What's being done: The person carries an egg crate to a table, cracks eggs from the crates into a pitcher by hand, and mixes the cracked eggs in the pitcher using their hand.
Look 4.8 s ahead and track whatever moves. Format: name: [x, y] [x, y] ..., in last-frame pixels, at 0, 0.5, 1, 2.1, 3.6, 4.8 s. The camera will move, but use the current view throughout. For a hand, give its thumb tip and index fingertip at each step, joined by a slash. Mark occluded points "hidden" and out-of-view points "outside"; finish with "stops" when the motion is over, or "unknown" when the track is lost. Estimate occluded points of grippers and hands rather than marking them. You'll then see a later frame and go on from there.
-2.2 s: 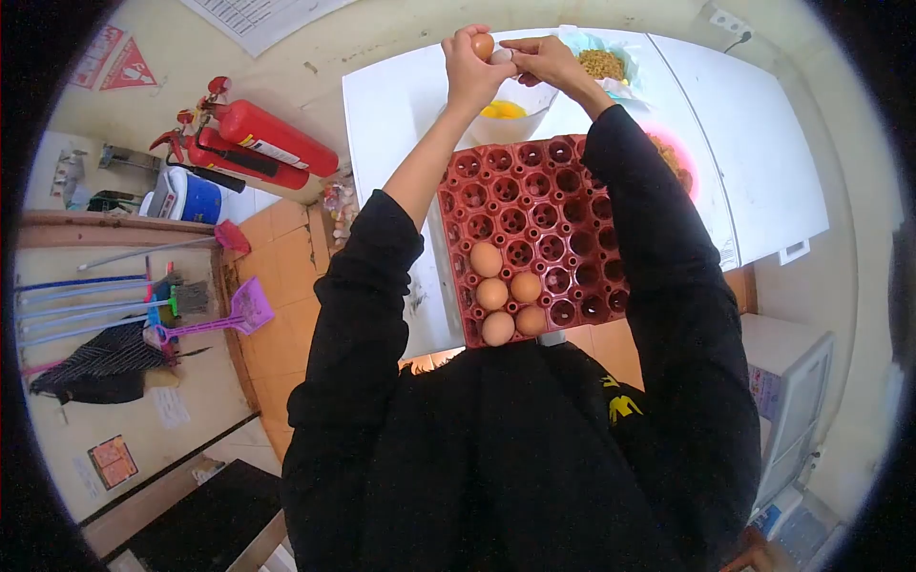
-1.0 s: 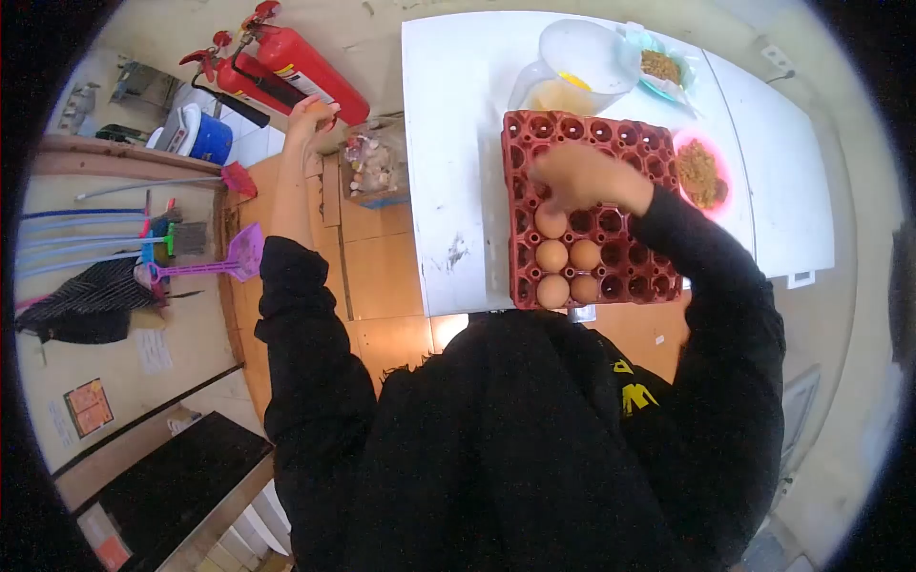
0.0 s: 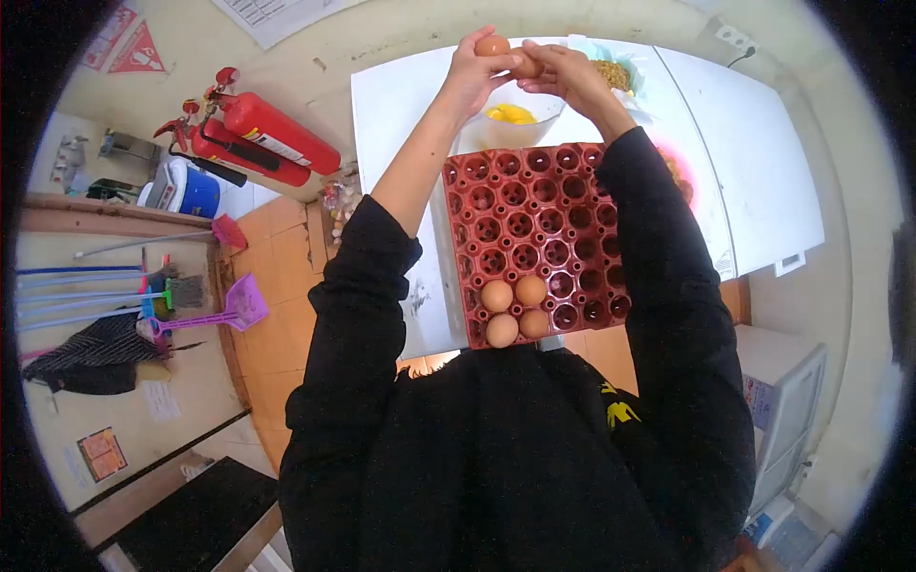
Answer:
brown egg: [491, 47] [499, 52] [491, 53] [194, 388] hidden [378, 255]
brown egg: [524, 63] [519, 64] [512, 62] hidden [322, 263] hidden
brown egg: [530, 290] [530, 290] [530, 290] hidden hidden [503, 329]
left hand: [513, 52]/[496, 32] [526, 68]/[505, 39] [524, 65]/[496, 41] [195, 389]/[191, 378] [294, 474]/[295, 476] [353, 240]/[376, 224]
right hand: [533, 46]/[525, 54] [521, 60]/[518, 57] [515, 66]/[513, 57] [310, 210]/[298, 196] [319, 276]/[320, 265] [512, 369]/[503, 340]

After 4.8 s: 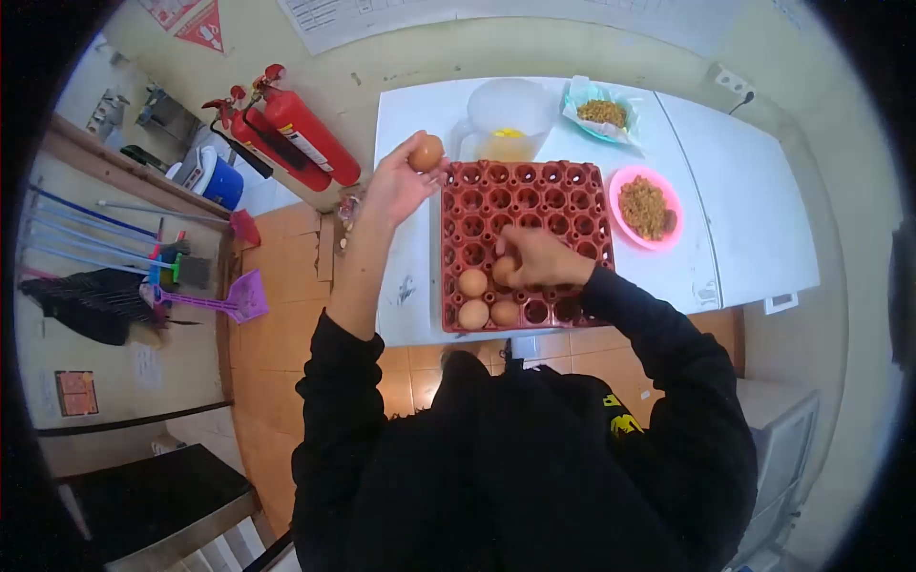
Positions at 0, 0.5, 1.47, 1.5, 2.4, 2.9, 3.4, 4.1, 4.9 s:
brown egg: [425, 153] [505, 100] [495, 78] [495, 78] [296, 123] [325, 123] [497, 89] [501, 77] [496, 79]
brown egg: [507, 270] [513, 83] [509, 97] [511, 98] [333, 135] hidden hidden hidden hidden
brown egg: [472, 282] [472, 282] [472, 282] [472, 282] [472, 282] [496, 294] [527, 84] [523, 100] [520, 99]
left hand: [413, 134]/[428, 135] [482, 64]/[519, 81] [516, 95]/[499, 66] [515, 94]/[498, 65] [319, 123]/[301, 112] [327, 106]/[327, 102] [469, 50]/[516, 71] [521, 90]/[508, 66] [518, 88]/[497, 68]
right hand: [511, 272]/[506, 249] [513, 86]/[526, 66] [517, 87]/[516, 88] [517, 89]/[517, 88] [350, 118]/[360, 102] [472, 286]/[463, 255] [514, 84]/[530, 69] [524, 85]/[520, 86] [520, 81]/[520, 83]

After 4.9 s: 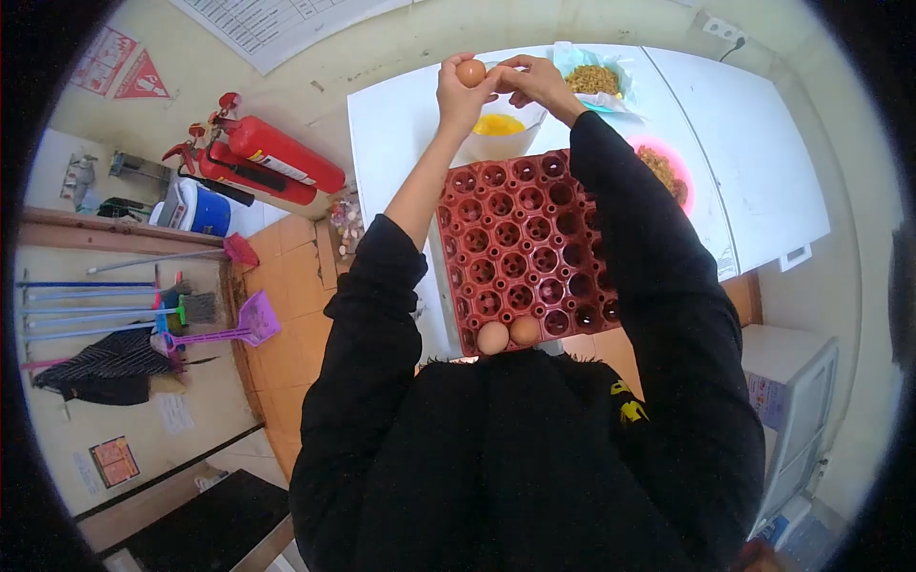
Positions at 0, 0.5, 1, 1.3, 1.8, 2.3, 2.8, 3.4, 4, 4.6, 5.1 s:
brown egg: [471, 71] [473, 78] [484, 79] [378, 89] [271, 193] [412, 107] [477, 82] [478, 81] [488, 77] [493, 82] [478, 78]
brown egg: [499, 80] [497, 82] [501, 76] [413, 93] hidden hidden hidden hidden hidden hidden hidden
brown egg: [492, 337] [492, 337] [492, 337] [492, 337] [492, 337] [498, 159] [519, 73] [520, 62] [523, 80] [518, 79] [514, 78]
left hand: [498, 78]/[470, 58] [503, 85]/[470, 64] [500, 88]/[483, 64] [406, 100]/[378, 75] [282, 186]/[270, 179] [386, 83]/[419, 88] [465, 58]/[486, 66] [463, 54]/[489, 68] [496, 76]/[495, 70] [507, 90]/[497, 69] [480, 88]/[491, 61]
right hand: [500, 71]/[500, 71] [495, 78]/[496, 74] [522, 88]/[496, 66] [410, 97]/[412, 79] [452, 298]/[436, 275] [496, 182]/[500, 141] [526, 63]/[522, 62] [523, 56]/[525, 48] [500, 75]/[500, 72] [503, 85]/[505, 75] [493, 81]/[496, 61]

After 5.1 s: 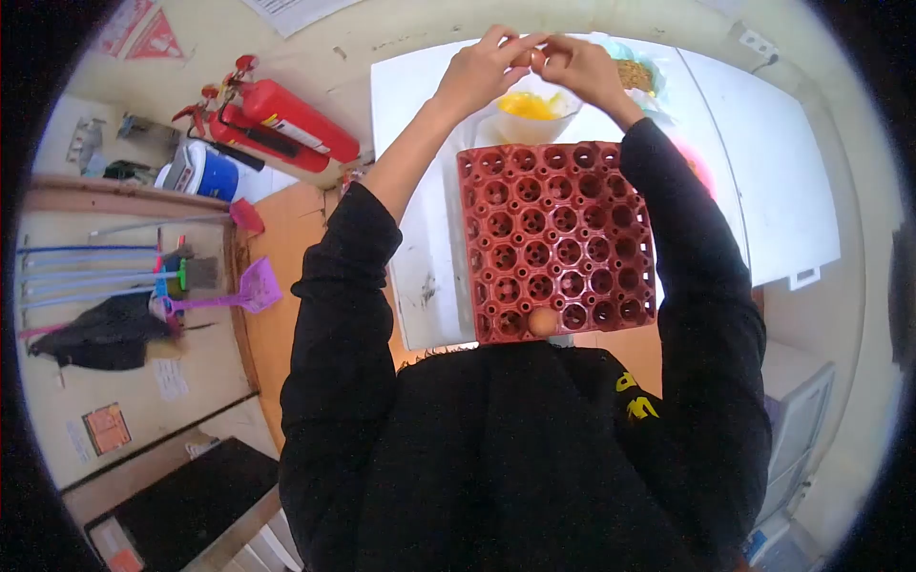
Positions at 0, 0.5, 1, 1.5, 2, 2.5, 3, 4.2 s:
brown egg: [521, 57] [330, 168] hidden hidden hidden hidden hidden hidden
brown egg: [555, 63] [458, 89] [454, 128] [513, 92] [509, 50] [513, 43] [518, 40] [348, 115]
brown egg: [542, 322] [542, 322] [542, 322] [590, 92] [547, 62] [538, 58] [534, 55] hidden
left hand: [523, 68]/[537, 42] [340, 127]/[324, 103] [446, 93]/[478, 104] [500, 66]/[530, 84] [530, 58]/[524, 41] [543, 67]/[519, 26] [536, 67]/[528, 22] [350, 102]/[353, 91]
right hand: [536, 62]/[540, 43] [440, 97]/[441, 83] [501, 225]/[505, 175] [574, 128]/[592, 95] [563, 49]/[551, 49] [541, 53]/[536, 47] [555, 65]/[545, 47] [638, 248]/[652, 236]

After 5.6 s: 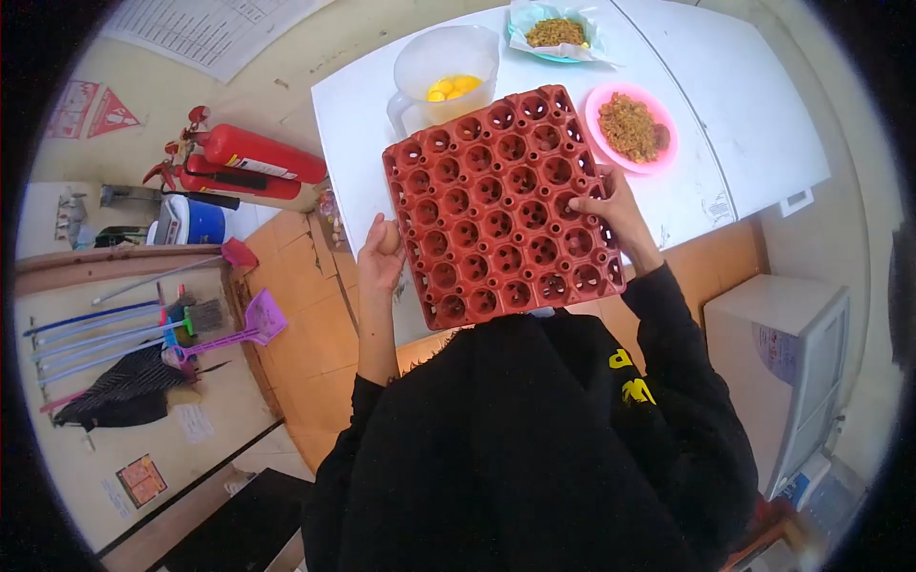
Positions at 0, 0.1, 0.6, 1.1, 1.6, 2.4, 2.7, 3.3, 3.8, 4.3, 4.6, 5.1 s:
red plastic egg tray: [502, 206] [501, 209] [685, 148] [730, 143] [726, 134] stops
brown egg: [386, 239] [383, 239] [354, 202] [351, 216] [350, 228] [337, 232] [390, 94] [402, 29] [413, 29] [424, 27] [337, 74] [246, 201]
brown egg: hidden hidden [591, 248] [591, 248] [591, 248] [612, 227] [498, 61] [441, 39] [442, 46] [447, 41] [377, 82] hidden
left hand: [379, 226]/[379, 214] [375, 229]/[375, 216] [336, 204]/[343, 176] [331, 214]/[340, 197] [333, 229]/[349, 214] [322, 234]/[338, 217] [353, 82]/[389, 78] [415, 22]/[410, 13] [440, 42]/[414, 10] [438, 45]/[427, 9] [366, 84]/[335, 53] [255, 190]/[245, 185]
right hand: [573, 202]/[592, 172] [577, 209]/[597, 180] [740, 216]/[732, 200] [736, 186]/[738, 179] [662, 178]/[667, 171] [602, 232]/[608, 210] [501, 75]/[508, 49] [446, 26]/[437, 31] [441, 38]/[438, 40] [458, 46]/[439, 33] [377, 90]/[377, 71] [423, 177]/[417, 161]

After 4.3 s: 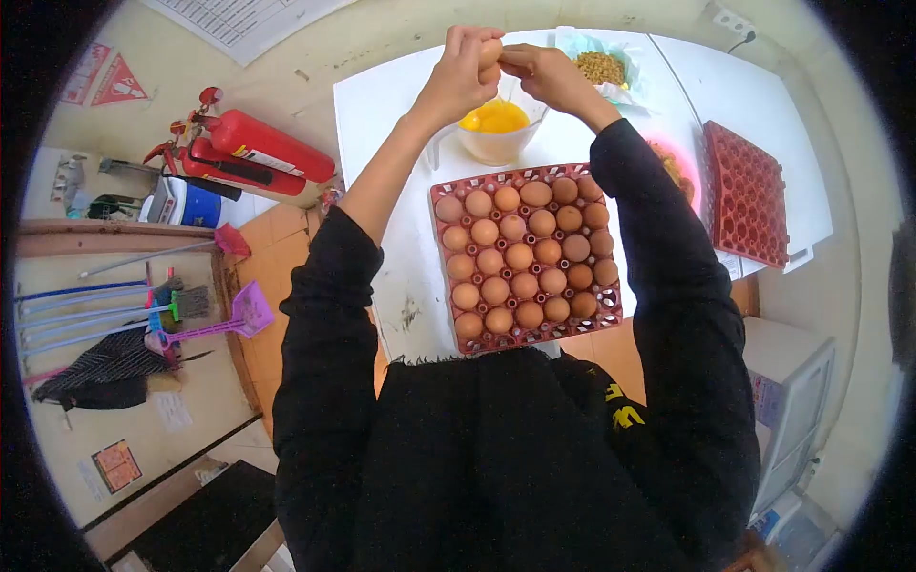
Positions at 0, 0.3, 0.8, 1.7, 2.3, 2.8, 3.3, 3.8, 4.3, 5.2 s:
brown egg: [488, 51] [386, 88] [254, 202] [477, 82] [468, 61] [493, 70] [492, 69] [495, 68] hidden hidden
brown egg: [504, 69] [427, 103] hidden hidden hidden hidden hidden hidden hidden hidden
brown egg: [557, 309] [557, 309] [557, 309] [500, 69] [510, 69] [528, 73] [532, 72] [537, 71] [457, 90] [466, 161]
left hand: [498, 74]/[495, 32] [418, 106]/[388, 63] [265, 192]/[254, 184] [444, 43]/[494, 56] [485, 67]/[476, 42] [491, 69]/[480, 57] [494, 80]/[480, 58] [490, 87]/[489, 48] [322, 141]/[308, 120] [459, 156]/[476, 149]
right hand: [516, 77]/[498, 58] [430, 115]/[429, 90] [467, 221]/[460, 201] [509, 77]/[531, 51] [513, 62]/[502, 63] [498, 70]/[502, 61] [497, 81]/[502, 61] [519, 80]/[511, 58] [423, 94]/[438, 79] [585, 309]/[584, 297]

